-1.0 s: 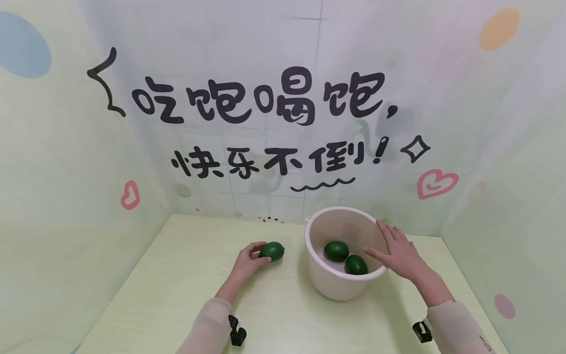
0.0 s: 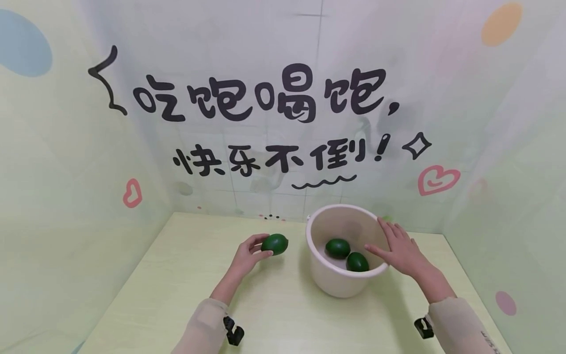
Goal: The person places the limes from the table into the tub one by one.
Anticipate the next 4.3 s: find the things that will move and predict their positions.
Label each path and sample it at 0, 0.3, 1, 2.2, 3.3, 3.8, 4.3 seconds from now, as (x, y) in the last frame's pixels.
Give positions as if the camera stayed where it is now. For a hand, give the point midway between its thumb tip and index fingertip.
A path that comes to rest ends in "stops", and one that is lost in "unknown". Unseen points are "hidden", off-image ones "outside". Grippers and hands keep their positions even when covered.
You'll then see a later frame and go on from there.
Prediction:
green lime: (275, 244) (275, 243) (276, 241) (280, 239) (286, 237) (293, 235) (302, 232)
left hand: (263, 242) (263, 241) (263, 240) (267, 237) (272, 235) (279, 232) (288, 230)

